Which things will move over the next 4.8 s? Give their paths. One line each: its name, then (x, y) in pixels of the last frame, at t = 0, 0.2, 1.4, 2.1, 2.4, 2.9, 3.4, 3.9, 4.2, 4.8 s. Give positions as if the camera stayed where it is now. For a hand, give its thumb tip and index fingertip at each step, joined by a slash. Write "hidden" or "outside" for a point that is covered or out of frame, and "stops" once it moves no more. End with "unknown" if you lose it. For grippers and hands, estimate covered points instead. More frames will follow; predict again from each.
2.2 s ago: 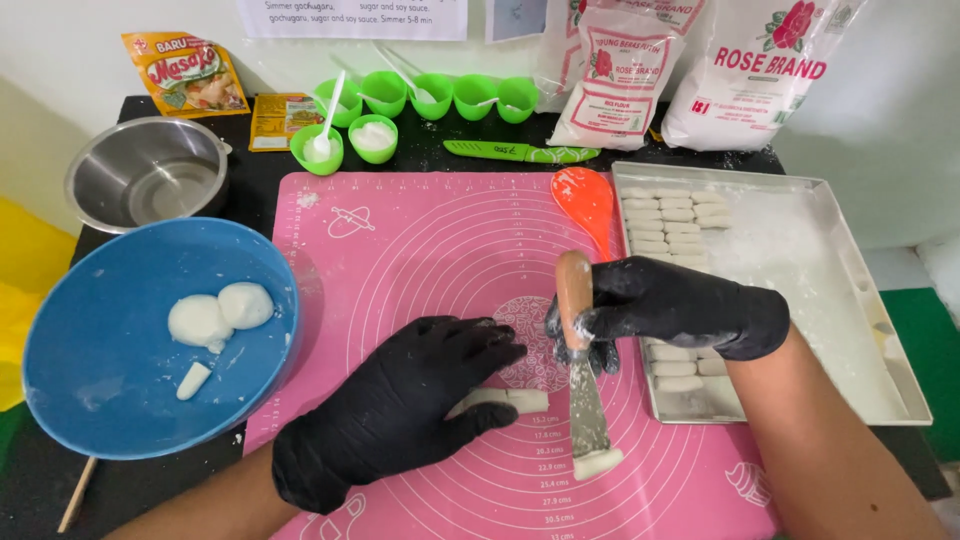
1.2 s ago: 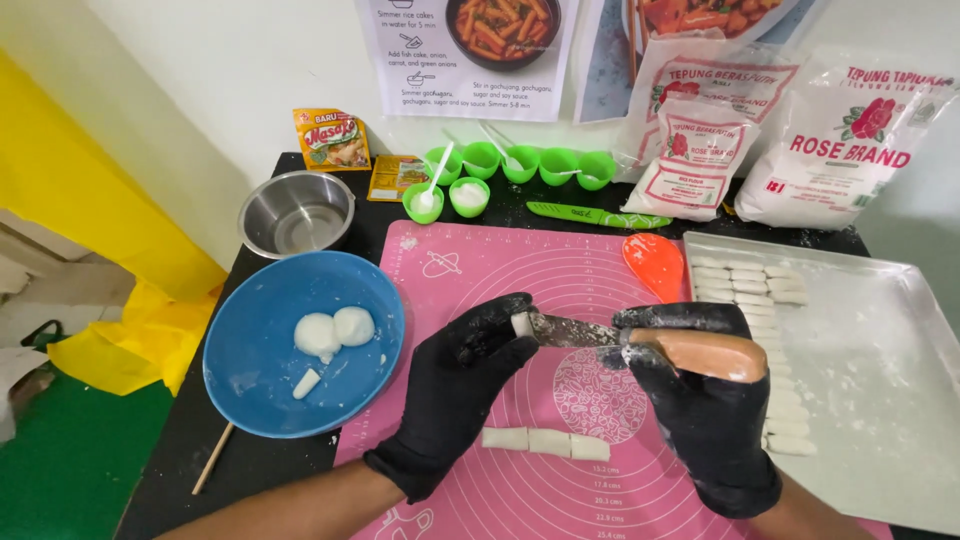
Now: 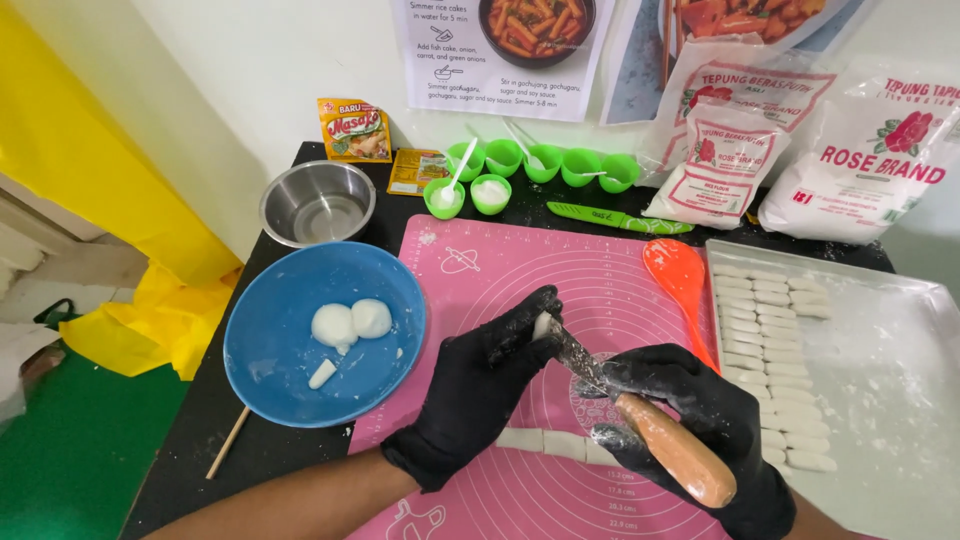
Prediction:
metal scraper with wooden handle: (627, 403) (627, 408) (627, 404) (629, 409) (626, 409) (623, 414) (615, 419) (626, 399) (633, 392) (623, 406)
small white dough piece: (543, 324) (540, 323) (532, 319) (531, 320) (530, 319) (522, 326) (521, 321) stops
left hand: (552, 342)/(550, 296) (545, 335)/(547, 297) (535, 328)/(545, 292) (535, 330)/(548, 285) (533, 327)/(549, 288) (535, 325)/(552, 308) (526, 323)/(550, 305) (528, 323)/(545, 293) (535, 326)/(545, 292) (524, 324)/(544, 294)
right hand: (598, 441)/(616, 379) (603, 451)/(612, 374) (599, 432)/(613, 374) (600, 439)/(617, 383) (595, 438)/(609, 382) (591, 443)/(605, 388) (587, 449)/(609, 398) (598, 412)/(612, 376) (608, 401)/(610, 362) (592, 417)/(603, 379)

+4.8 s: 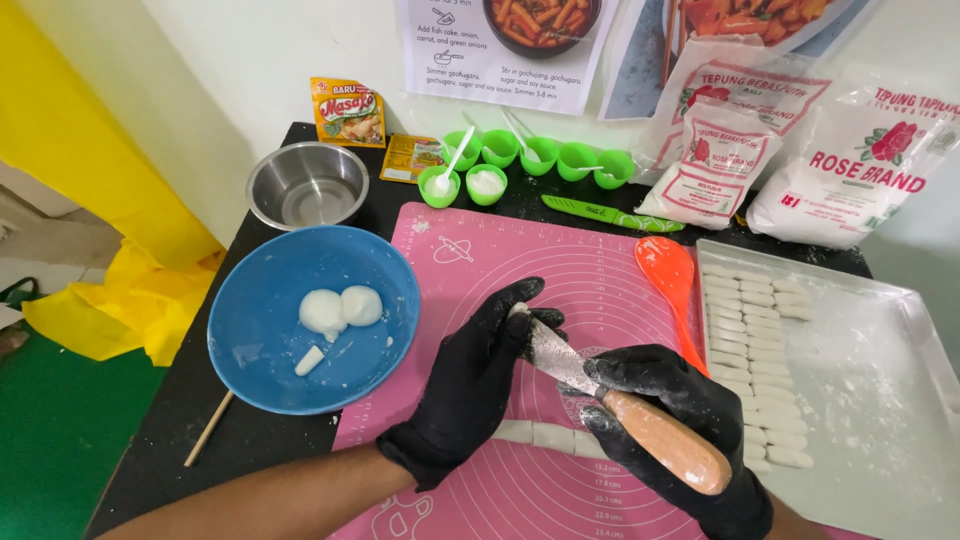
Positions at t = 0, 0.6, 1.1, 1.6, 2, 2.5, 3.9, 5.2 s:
metal scraper with wooden handle: (618, 401) (630, 387) (620, 399) (635, 388) (628, 394) (627, 397) (653, 371) (660, 325)
small white dough piece: (519, 310) (519, 314) (521, 312) (521, 315) (521, 313) (522, 313) (511, 303) (550, 325)
left hand: (521, 317)/(541, 288) (535, 323)/(544, 289) (523, 318)/(544, 292) (537, 323)/(544, 290) (527, 320)/(543, 290) (525, 320)/(543, 290) (511, 306)/(535, 282) (537, 321)/(553, 312)
right hand: (587, 412)/(600, 373) (600, 394)/(605, 360) (591, 408)/(602, 371) (611, 396)/(610, 361) (600, 404)/(610, 365) (596, 409)/(608, 366) (633, 374)/(642, 345) (625, 367)/(628, 297)

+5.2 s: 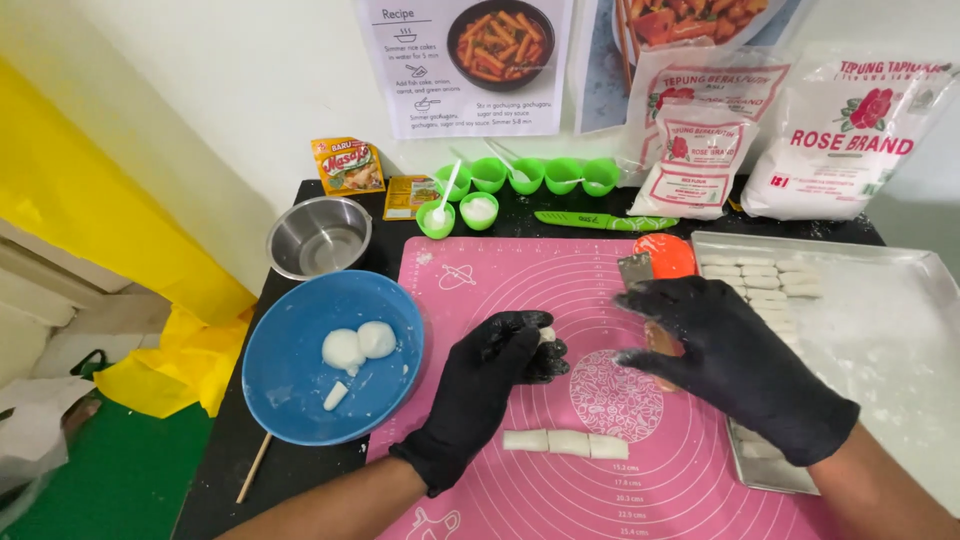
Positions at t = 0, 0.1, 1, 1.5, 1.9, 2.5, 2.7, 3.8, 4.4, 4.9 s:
small white dough piece: (546, 334) (562, 353) (555, 348) (561, 360) (558, 365) (560, 367) (558, 360) (566, 351) (570, 356) (575, 360)
left hand: (532, 333)/(548, 321) (548, 351)/(551, 308) (551, 355)/(548, 332) (557, 360)/(558, 314) (563, 367)/(562, 307) (555, 359)/(563, 316) (553, 356)/(561, 311) (560, 364)/(558, 340) (555, 360)/(572, 328) (561, 369)/(567, 332)
right hand: (624, 365)/(616, 298) (595, 390)/(589, 316) (575, 379)/(565, 332) (575, 392)/(575, 360) (556, 400)/(556, 331) (558, 400)/(552, 330) (559, 389)/(553, 329) (583, 362)/(579, 337) (588, 369)/(575, 343) (591, 374)/(583, 338)

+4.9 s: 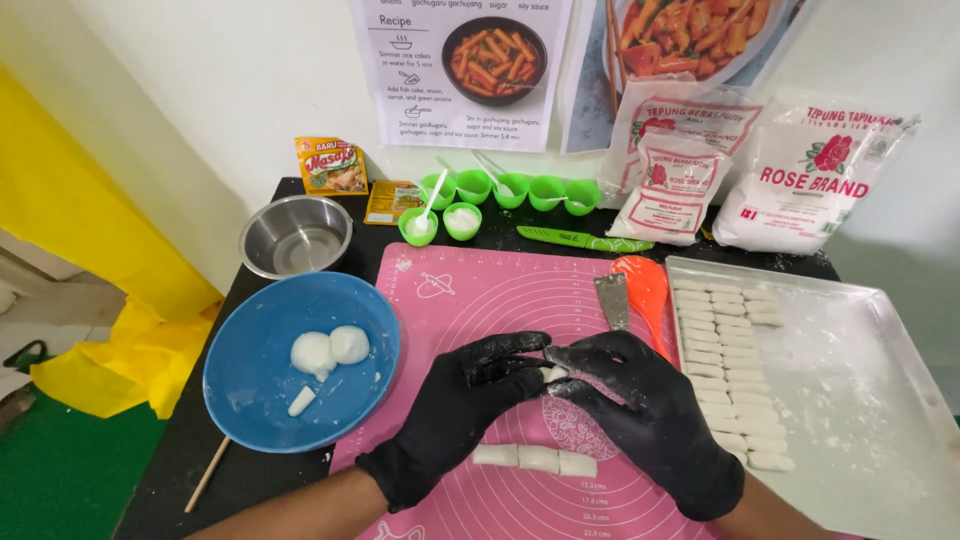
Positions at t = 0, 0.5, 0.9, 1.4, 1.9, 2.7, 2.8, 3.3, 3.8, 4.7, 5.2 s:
small white dough piece: (554, 374) (544, 379) (547, 383) (565, 388) (563, 388) (563, 386) (563, 395) (566, 393) (559, 384) (560, 395) (552, 381)
left hand: (539, 381)/(547, 345) (542, 384)/(552, 352) (549, 389)/(552, 345) (538, 381)/(570, 344) (542, 382)/(569, 336) (542, 386)/(558, 327) (547, 390)/(566, 334) (546, 388)/(567, 340) (546, 389)/(563, 341) (545, 385)/(566, 342) (546, 386)/(557, 331)
right hand: (568, 389)/(562, 352) (568, 390)/(556, 363) (559, 398)/(548, 365) (572, 398)/(569, 367) (566, 394)/(558, 368) (565, 396)/(556, 362) (562, 400)/(554, 371) (566, 401)/(558, 375) (565, 395)/(557, 363) (562, 404)/(556, 371) (557, 399)/(553, 353)

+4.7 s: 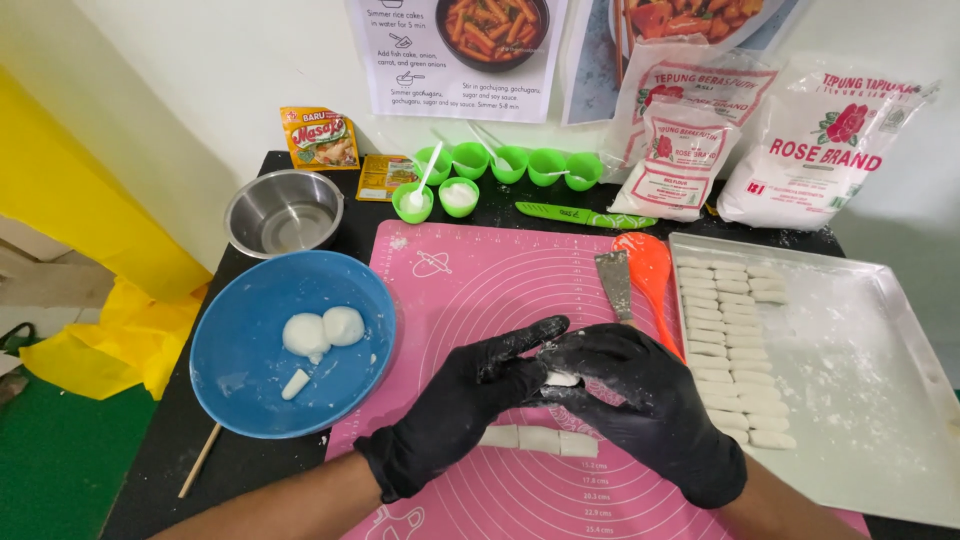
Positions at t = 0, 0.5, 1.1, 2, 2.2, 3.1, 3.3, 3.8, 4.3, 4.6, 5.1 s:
small white dough piece: (559, 380) (551, 365) hidden hidden hidden (535, 358) (546, 370) (561, 376) (557, 381) (552, 370) (537, 373)
left hand: (544, 370)/(565, 324) (545, 371)/(556, 313) (519, 345)/(549, 329) (467, 311)/(549, 317) (471, 314)/(541, 322) (518, 348)/(546, 314) (519, 347)/(546, 305) (540, 369)/(552, 310) (535, 366)/(553, 314) (536, 367)/(543, 304) (545, 383)/(556, 336)
right hand: (561, 388)/(555, 355) (557, 384)/(553, 336) (513, 426)/(518, 339) (518, 424)/(523, 321) (513, 435)/(509, 338) (552, 381)/(547, 331) (552, 382)/(550, 344) (557, 385)/(546, 358) (551, 395)/(539, 347) (554, 394)/(548, 341) (571, 387)/(556, 358)

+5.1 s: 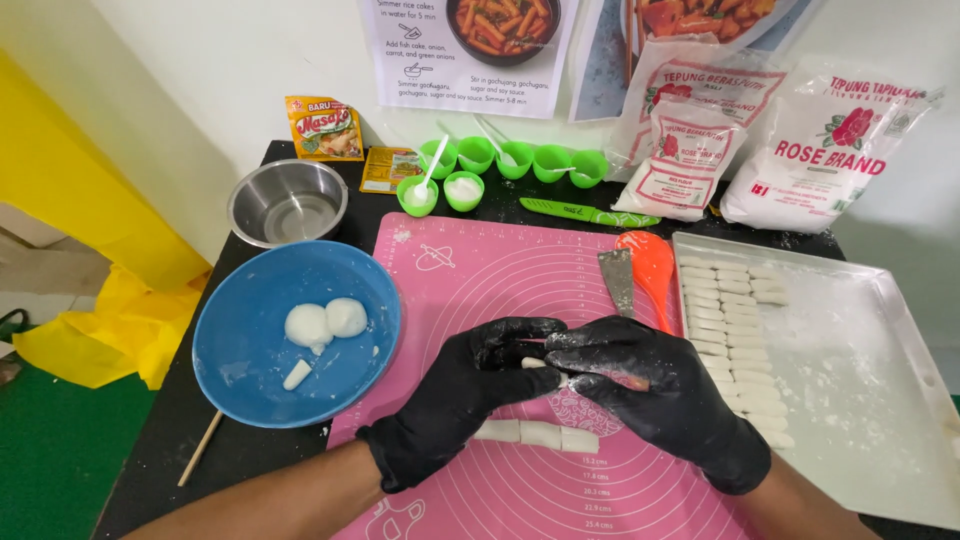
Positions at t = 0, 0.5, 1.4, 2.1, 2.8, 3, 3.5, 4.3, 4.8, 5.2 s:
small white dough piece: (543, 369) (542, 368) (557, 363) (557, 365) hidden hidden hidden (529, 325) (531, 330) (532, 335)
left hand: (552, 379)/(562, 332) (553, 378)/(561, 330) (538, 353)/(558, 310) (527, 341)/(558, 301) (498, 309)/(554, 333) (492, 309)/(548, 321) (484, 306)/(542, 325) (479, 305)/(548, 316) (489, 313)/(542, 318) (487, 311)/(541, 319)
right hand: (577, 383)/(562, 354) (573, 381)/(564, 352) (561, 381)/(558, 331) (559, 381)/(547, 345) (546, 416)/(531, 342) (538, 431)/(526, 347) (524, 440)/(512, 340) (531, 417)/(527, 316) (525, 429)/(518, 329) (530, 413)/(525, 314)

